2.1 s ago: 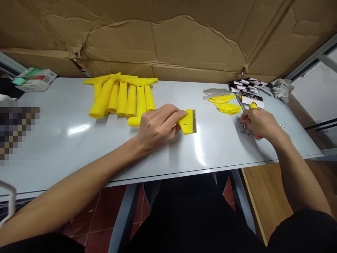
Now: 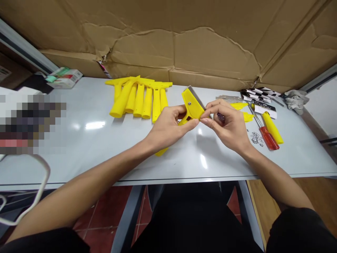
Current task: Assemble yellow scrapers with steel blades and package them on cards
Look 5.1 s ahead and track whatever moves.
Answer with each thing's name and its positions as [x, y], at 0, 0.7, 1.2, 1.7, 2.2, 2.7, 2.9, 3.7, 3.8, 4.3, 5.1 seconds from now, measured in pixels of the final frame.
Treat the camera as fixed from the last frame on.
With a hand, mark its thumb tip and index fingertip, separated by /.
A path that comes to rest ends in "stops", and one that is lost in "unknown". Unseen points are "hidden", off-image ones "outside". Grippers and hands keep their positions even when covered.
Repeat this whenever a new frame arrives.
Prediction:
yellow scraper with steel blade: [179, 125] [182, 121] [172, 118] [182, 126] [182, 131] [188, 127] [187, 125] [176, 128] [176, 127] [175, 127] [172, 122]
small clear-handled screwdriver: [222, 118] [226, 120] [227, 122] [228, 125] [224, 126] [228, 125] [225, 119] [227, 119] [227, 118] [225, 120] [204, 107]
small steel screw: [200, 119] [196, 146] [193, 147] [208, 123] [204, 124] [207, 126] [208, 127] [211, 132] [212, 131] [210, 132] [191, 129]
left hand: [200, 120]/[199, 120] [198, 117]/[198, 114] [191, 111]/[185, 114] [199, 123]/[193, 127] [203, 126]/[198, 129] [208, 129]/[206, 124] [206, 127]/[202, 124] [196, 133]/[194, 142] [196, 134]/[196, 142] [196, 133]/[195, 142] [192, 123]/[189, 128]
right hand: [199, 121]/[202, 119] [210, 115]/[213, 108] [196, 147]/[194, 148] [207, 127]/[205, 125] [205, 126]/[205, 123] [205, 131]/[211, 120] [213, 127]/[214, 114] [242, 103]/[236, 109] [241, 104]/[233, 108] [234, 109]/[227, 104] [200, 103]/[190, 83]

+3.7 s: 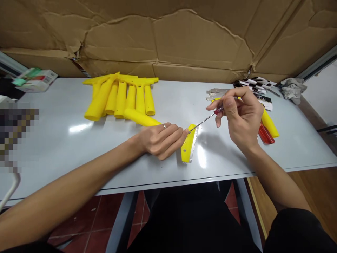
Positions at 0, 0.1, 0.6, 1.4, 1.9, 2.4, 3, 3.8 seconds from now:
yellow scraper with steel blade: [161, 128] [160, 126] [160, 127] [156, 121] [158, 122] [159, 121] [156, 120] [154, 119]
small clear-handled screwdriver: [213, 115] [213, 113] [209, 117] hidden [172, 112] [176, 108] hidden hidden
small steel screw: [190, 132] [191, 131] [188, 132] [157, 132] [175, 128] [181, 126] [162, 127] [169, 127]
left hand: [183, 132]/[183, 142] [184, 133]/[184, 141] [183, 132]/[184, 142] [178, 122]/[177, 126] [181, 122]/[176, 128] [180, 121]/[177, 126] [178, 120]/[181, 121] [179, 121]/[180, 123]
right hand: [227, 95]/[224, 102] [226, 96]/[220, 102] [219, 103]/[212, 98] [174, 98]/[160, 73] [184, 104]/[176, 99] [172, 98]/[179, 82] [174, 83]/[181, 77] [177, 94]/[155, 79]

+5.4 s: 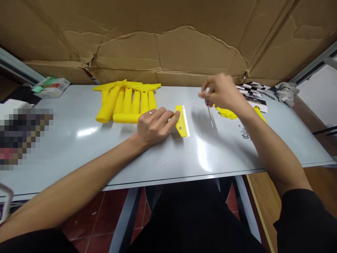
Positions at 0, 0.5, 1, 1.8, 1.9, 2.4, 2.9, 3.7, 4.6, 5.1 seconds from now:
yellow scraper with steel blade: [150, 119] [146, 115] [124, 96] [108, 89] [101, 79] [157, 109] [182, 114] [186, 111] [273, 121] [274, 122]
small clear-handled screwdriver: [209, 110] [207, 123] stops
small steel screw: hidden hidden hidden [79, 63] [68, 61] [137, 97] [161, 101] hidden hidden hidden
printed packaging card: hidden hidden hidden [187, 114] [182, 121] [176, 118] [183, 104] [172, 95] [266, 103] [269, 105]
left hand: [170, 116]/[178, 116] [165, 109]/[175, 100] [146, 88]/[152, 90] [77, 37]/[122, 67] [83, 51]/[119, 65] [161, 98]/[172, 94] [177, 112]/[163, 87] [169, 104]/[164, 99] [178, 117]/[178, 116] [122, 82]/[101, 80]

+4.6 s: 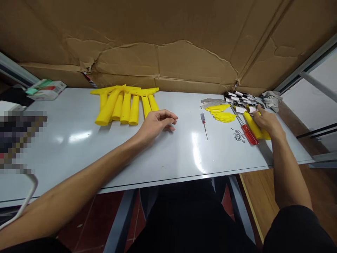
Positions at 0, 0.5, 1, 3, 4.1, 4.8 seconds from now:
small clear-handled screwdriver: [204, 124] [204, 124] [202, 126] hidden [268, 114] [268, 114]
yellow scraper handle: [108, 106] [107, 107] [117, 105] [176, 137] [171, 134] [162, 133]
red-handled metal file: [244, 126] [244, 126] [244, 126] hidden [217, 119] [199, 129]
left hand: [176, 120]/[176, 119] [123, 86]/[102, 84] [145, 100]/[134, 96] [185, 136]/[185, 130] [184, 132]/[184, 126] [179, 130]/[180, 125]
right hand: [256, 112]/[261, 105] [226, 123]/[225, 119] [200, 125]/[196, 115] unknown

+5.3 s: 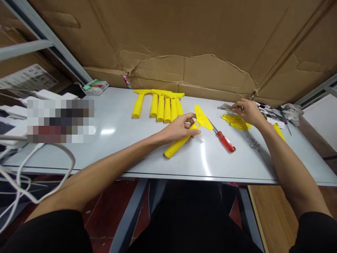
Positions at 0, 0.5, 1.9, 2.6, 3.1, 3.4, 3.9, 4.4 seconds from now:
yellow scraper handle: [187, 136] [185, 134] [187, 146] [190, 149] [189, 144] [190, 147] [187, 144] [190, 137]
steel scraper blade: [230, 107] [235, 105] [208, 128] [205, 133] [222, 122] [209, 125] [207, 131] [206, 129]
left hand: [201, 131]/[200, 122] [202, 126]/[198, 124] [212, 136]/[205, 131] [211, 132]/[204, 137] [211, 137]/[205, 129] [212, 139]/[208, 133] [213, 138]/[208, 138] [211, 131]/[205, 134]
right hand: [233, 110]/[232, 109] [235, 109]/[233, 110] [213, 136]/[209, 125] [212, 139]/[208, 132] [222, 130]/[225, 131] [212, 133]/[216, 133] [208, 135]/[206, 131] [208, 135]/[204, 130]

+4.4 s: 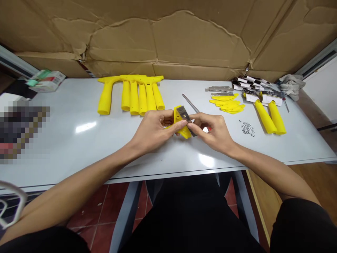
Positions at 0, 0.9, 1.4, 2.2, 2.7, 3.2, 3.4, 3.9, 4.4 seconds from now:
yellow scraper handle: [166, 134] [162, 134] [164, 135] [164, 135] [153, 135] [155, 133] [154, 132] [158, 134] [160, 135]
steel scraper blade: [186, 120] [184, 120] [184, 120] [183, 119] [176, 115] [176, 113] [176, 112] [180, 119] [183, 124]
yellow plastic clamp plate: hidden hidden hidden [234, 111] [234, 111] [232, 111] [231, 108] [220, 100] [198, 114]
left hand: [191, 123]/[186, 126] [189, 121]/[184, 126] [191, 123]/[184, 127] [189, 123]/[184, 127] [184, 116]/[181, 118] [184, 115]/[180, 115] [182, 114]/[178, 114] [185, 121]/[183, 122] [186, 129]/[184, 126]
right hand: [189, 128]/[186, 122] [187, 131]/[186, 128] [185, 133]/[185, 130] [186, 134]/[183, 130] [235, 106]/[232, 99] [232, 102]/[228, 103] [227, 109]/[225, 105] [224, 92]/[222, 92] [202, 118]/[195, 101]

